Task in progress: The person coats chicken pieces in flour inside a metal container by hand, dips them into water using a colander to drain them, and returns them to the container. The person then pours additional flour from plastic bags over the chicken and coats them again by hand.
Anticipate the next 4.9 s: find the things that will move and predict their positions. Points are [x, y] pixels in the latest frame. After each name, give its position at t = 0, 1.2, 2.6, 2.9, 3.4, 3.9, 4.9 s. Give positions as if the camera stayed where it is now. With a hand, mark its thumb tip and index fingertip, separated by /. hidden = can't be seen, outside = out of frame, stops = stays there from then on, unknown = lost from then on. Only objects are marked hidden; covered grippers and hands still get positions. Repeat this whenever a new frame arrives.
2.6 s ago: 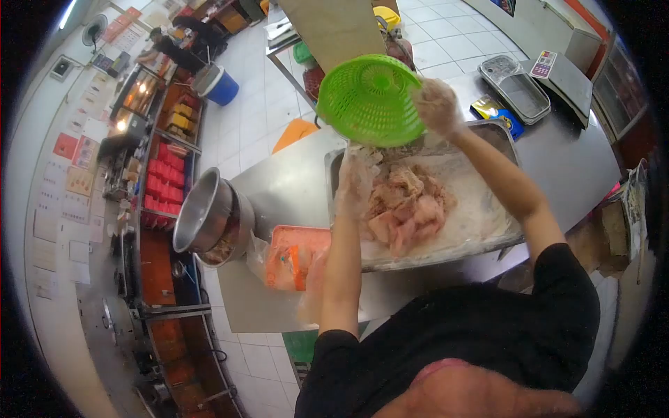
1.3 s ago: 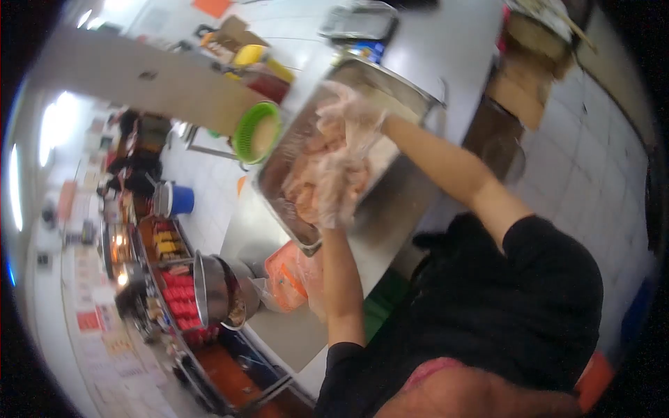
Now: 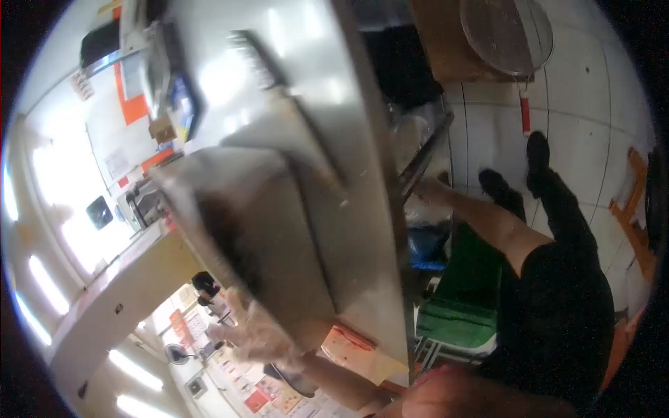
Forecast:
clear plastic flour bag: hidden [149, 414] [172, 358] [174, 356] [175, 363] [176, 373] [221, 384]
left hand: [228, 328]/[223, 301] [127, 406]/[129, 398] [219, 314]/[214, 305] [220, 313]/[219, 301] [228, 324]/[225, 317] [232, 349]/[224, 341] [247, 344]/[233, 341]
right hand: [429, 206]/[426, 196] [170, 373]/[181, 343] [157, 364]/[148, 354] [150, 358]/[146, 347] [147, 352]/[146, 350] [149, 348]/[147, 342] [214, 345]/[206, 337]

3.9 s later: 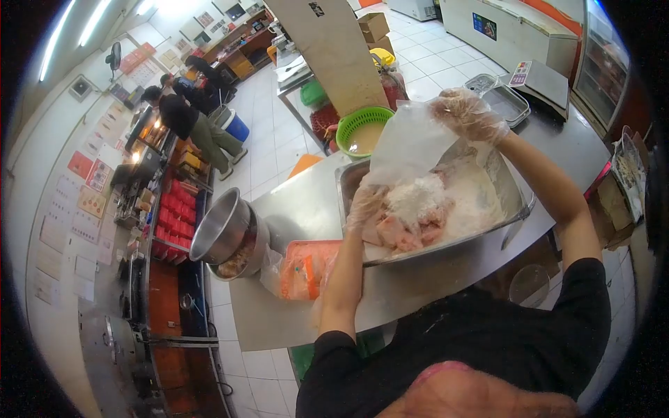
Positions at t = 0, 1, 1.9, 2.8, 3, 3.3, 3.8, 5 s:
clear plastic flour bag: [410, 144] [445, 195] [452, 186] [332, 381] [323, 409] [338, 402] [350, 399] [350, 399]
green trash bin lid: [305, 361] [305, 361] [305, 361] [305, 361] [305, 361] [305, 361] [305, 361] [329, 356]
left hand: [389, 192]/[389, 181] [390, 205]/[401, 194] [376, 207]/[365, 179] outside outside outside outside [387, 413]/[388, 411]
right hand: [439, 123]/[438, 119] [482, 213]/[479, 205] [485, 216]/[487, 208] [337, 389]/[334, 388] [319, 406]/[320, 408] [338, 398]/[338, 396] [388, 381]/[389, 372] [358, 384]/[362, 384]

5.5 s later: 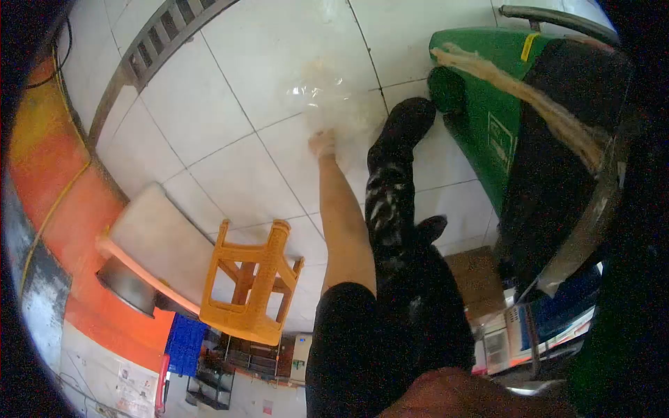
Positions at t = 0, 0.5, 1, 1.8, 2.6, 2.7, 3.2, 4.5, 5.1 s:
clear plastic flour bag: [326, 99] [433, 202] hidden hidden hidden hidden hidden hidden hidden
clear plastic flour bag: hidden hidden hidden [521, 261] [505, 286] [494, 315] outside hidden hidden
green trash bin lid: [619, 334] hidden hidden [566, 271] stops
left hand: [325, 115]/[321, 113] [357, 208]/[351, 188] [562, 305]/[565, 274] [491, 337]/[485, 315] [520, 371]/[515, 356] [517, 391]/[512, 379] outside unknown

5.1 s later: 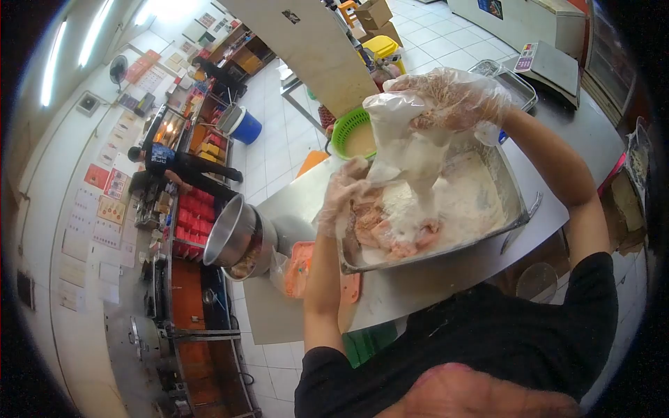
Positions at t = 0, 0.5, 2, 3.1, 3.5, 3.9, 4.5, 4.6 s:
clear plastic flour bag: [406, 138] [406, 168] [409, 158] [391, 166] [404, 160] [374, 215] [281, 402] [303, 389]
left hand: [369, 183]/[368, 163] [396, 150]/[390, 136] [374, 194]/[374, 190] [365, 196]/[365, 194] [368, 189]/[366, 188] [301, 227]/[299, 221] [253, 405]/[252, 404] [275, 390]/[277, 390]
right hand: [416, 126]/[396, 89] [407, 146]/[405, 129] [434, 119]/[439, 115] [414, 144]/[417, 144] [452, 135]/[451, 129] [445, 227]/[444, 211] [317, 397]/[320, 396] [339, 387]/[339, 384]

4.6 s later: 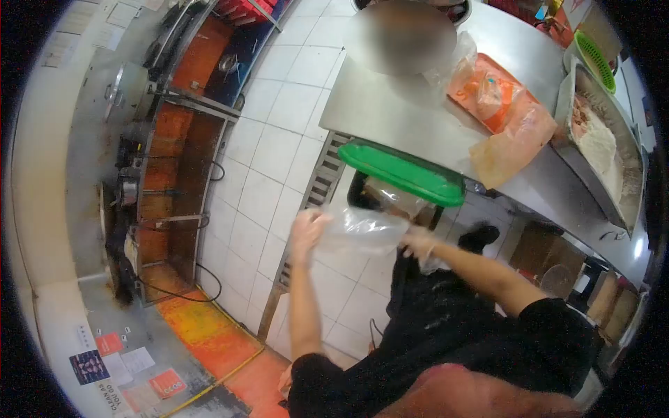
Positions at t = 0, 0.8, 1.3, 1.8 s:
pile of raw chicken pieces: [589, 133] [589, 133] [589, 133] [573, 137]
left hand: [326, 216]/[322, 216] [611, 191]/[624, 148] [641, 129]/[626, 107] [595, 98]/[585, 100]
right hand: [405, 249]/[401, 244] [612, 225]/[601, 212] [612, 171]/[607, 161] [601, 149]/[597, 141]

